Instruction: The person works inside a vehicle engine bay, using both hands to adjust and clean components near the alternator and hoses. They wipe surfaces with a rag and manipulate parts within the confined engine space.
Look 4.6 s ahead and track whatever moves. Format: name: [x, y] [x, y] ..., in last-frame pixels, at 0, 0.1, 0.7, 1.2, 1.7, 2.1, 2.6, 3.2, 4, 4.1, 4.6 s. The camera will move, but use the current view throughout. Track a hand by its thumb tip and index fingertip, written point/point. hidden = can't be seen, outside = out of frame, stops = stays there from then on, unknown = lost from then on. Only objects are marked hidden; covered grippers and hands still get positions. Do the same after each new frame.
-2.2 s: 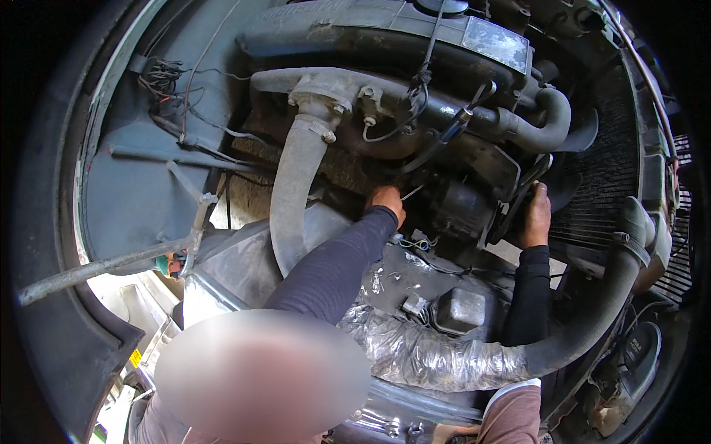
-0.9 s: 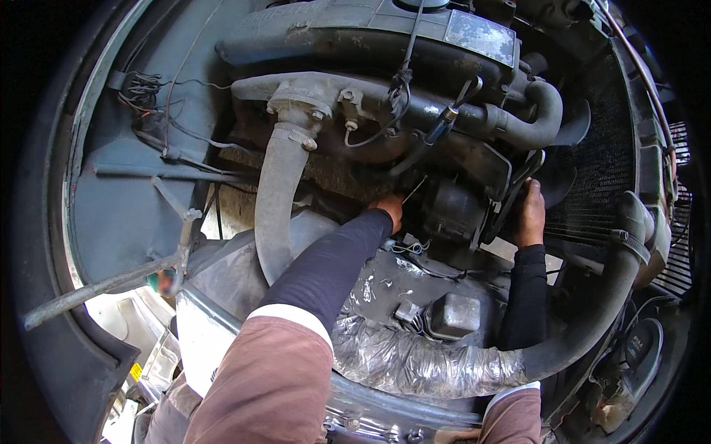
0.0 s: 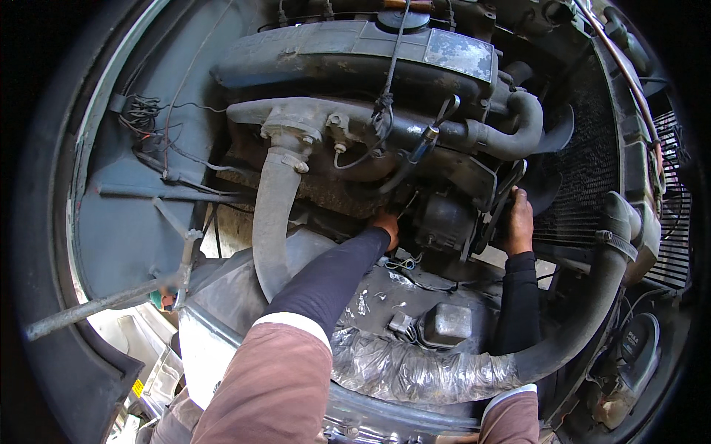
left hand: [393, 238]/[389, 227] [391, 238]/[389, 224] [390, 214]/[384, 213] [400, 201]/[393, 206] [400, 192]/[388, 186] [399, 194]/[389, 181] [409, 195]/[396, 201] [403, 200]/[387, 204] [391, 239]/[385, 230] [391, 238]/[385, 229] [397, 232]/[392, 222]
right hand: [519, 188]/[502, 193] [519, 189]/[501, 196] [518, 190]/[504, 199] [510, 195]/[501, 197] [501, 205]/[502, 205] [499, 202]/[505, 203] [501, 204]/[503, 204] [506, 199]/[506, 206] stops

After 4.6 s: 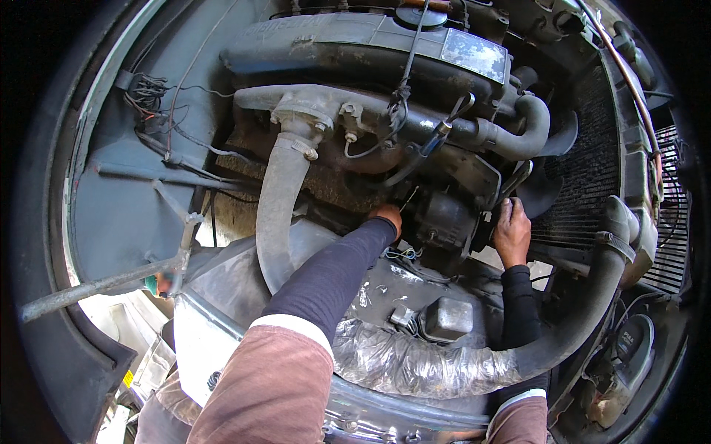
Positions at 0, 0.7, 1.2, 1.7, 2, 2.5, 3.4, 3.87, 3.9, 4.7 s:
left hand: [395, 228]/[391, 218] [397, 226]/[392, 216] [404, 220]/[398, 217] [393, 219]/[391, 210] [388, 215]/[386, 211] [391, 226]/[388, 211] [402, 208]/[397, 201] [392, 217]/[393, 209] [393, 216]/[394, 209] [390, 224]/[387, 212]

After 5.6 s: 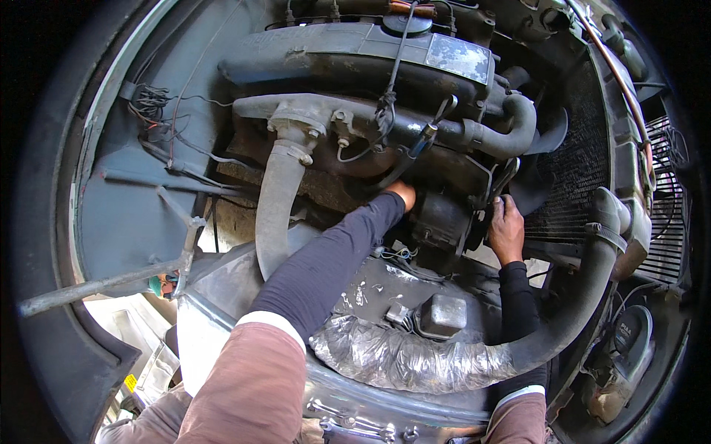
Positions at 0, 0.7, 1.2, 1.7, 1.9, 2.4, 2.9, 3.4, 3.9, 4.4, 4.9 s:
left hand: [408, 194]/[408, 200] [398, 193]/[396, 194] [411, 186]/[402, 188] [411, 188]/[404, 186] [406, 182]/[397, 177] [413, 177]/[399, 171] [402, 183]/[395, 169] [410, 195]/[404, 182] [403, 196]/[400, 187] [416, 185]/[404, 173] [415, 189]/[410, 182]
right hand: [500, 198]/[501, 203] [490, 196]/[491, 200] [496, 197]/[497, 199] [499, 198]/[499, 203] [497, 196]/[498, 200] [495, 196]/[495, 199] [485, 193]/[486, 197] [497, 198]/[498, 203] stops

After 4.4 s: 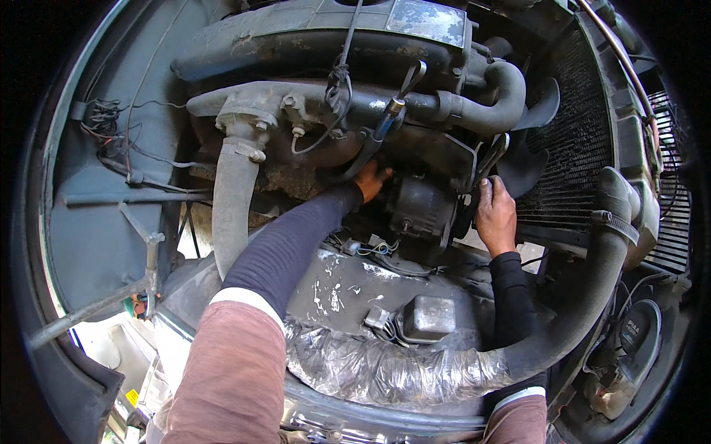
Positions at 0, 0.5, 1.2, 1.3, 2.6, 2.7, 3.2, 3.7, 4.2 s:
silver combination wrench: hidden hidden hidden hidden hidden [389, 158] [389, 160] [390, 162] [380, 202]
left hand: [394, 170]/[381, 158] [394, 175]/[389, 168] [393, 154]/[383, 143] [388, 156]/[378, 146] [386, 169]/[375, 164] stops

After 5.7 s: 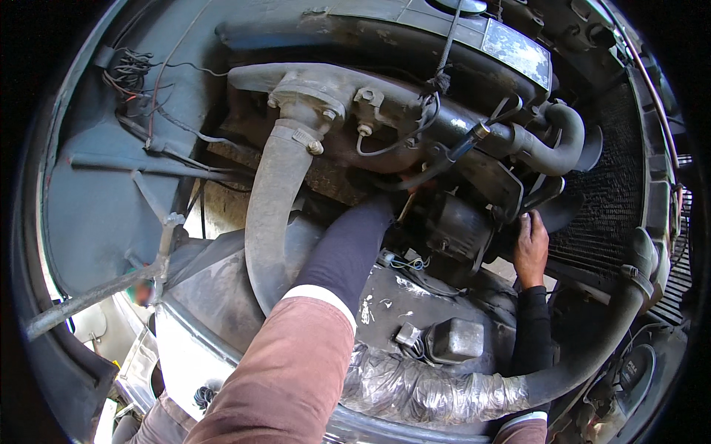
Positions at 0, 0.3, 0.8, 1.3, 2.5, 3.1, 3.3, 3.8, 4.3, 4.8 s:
silver combination wrench: [407, 206] [410, 205] [409, 203] [454, 196] [284, 416] [276, 387] [272, 383] [274, 400] [287, 415] [269, 406]
dark steel wrench: hidden hidden hidden hidden hidden [537, 233] [532, 257] outside outside outside
left hand: [412, 184]/[403, 177] [411, 184]/[403, 177] [412, 181]/[403, 174] [402, 201]/[398, 193] [270, 431]/[280, 412] [278, 419]/[288, 404] [275, 421]/[283, 402] outside/[264, 443] outside outside
right hand: [526, 214]/[527, 212] [528, 212]/[529, 209] [526, 212]/[528, 209] [520, 204]/[524, 201] [524, 202]/[530, 203] [524, 225]/[533, 222] [522, 258]/[537, 255] outside outside unknown

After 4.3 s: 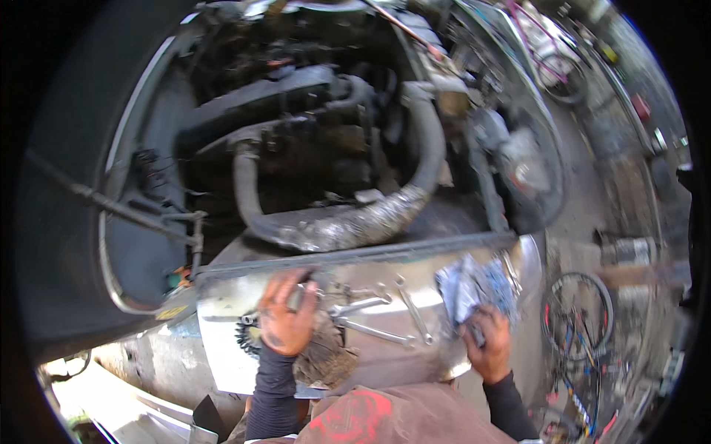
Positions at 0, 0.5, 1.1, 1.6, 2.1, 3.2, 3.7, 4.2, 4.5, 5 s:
blue rag: [475, 291] [530, 303] [502, 295] [468, 248] [466, 224] [385, 180] [386, 179] [394, 185] [400, 187] [399, 171]
brown rag: [325, 355] [325, 355] [325, 355] [325, 355] [305, 393] [342, 181] [340, 176] stops
left hand: [306, 284]/[303, 272] [454, 314]/[453, 280] [533, 263]/[520, 249] [368, 343]/[358, 318] [299, 387]/[277, 364] [334, 194]/[339, 175] [330, 184]/[335, 167] stops
right hand: [463, 328]/[471, 315] [566, 320]/[581, 301] [530, 300]/[507, 279] [506, 240]/[497, 231] [476, 205]/[479, 194] [377, 154]/[381, 151] [374, 152]/[378, 154] [378, 158]/[388, 156] [384, 161]/[392, 158] [394, 154]/[403, 154]

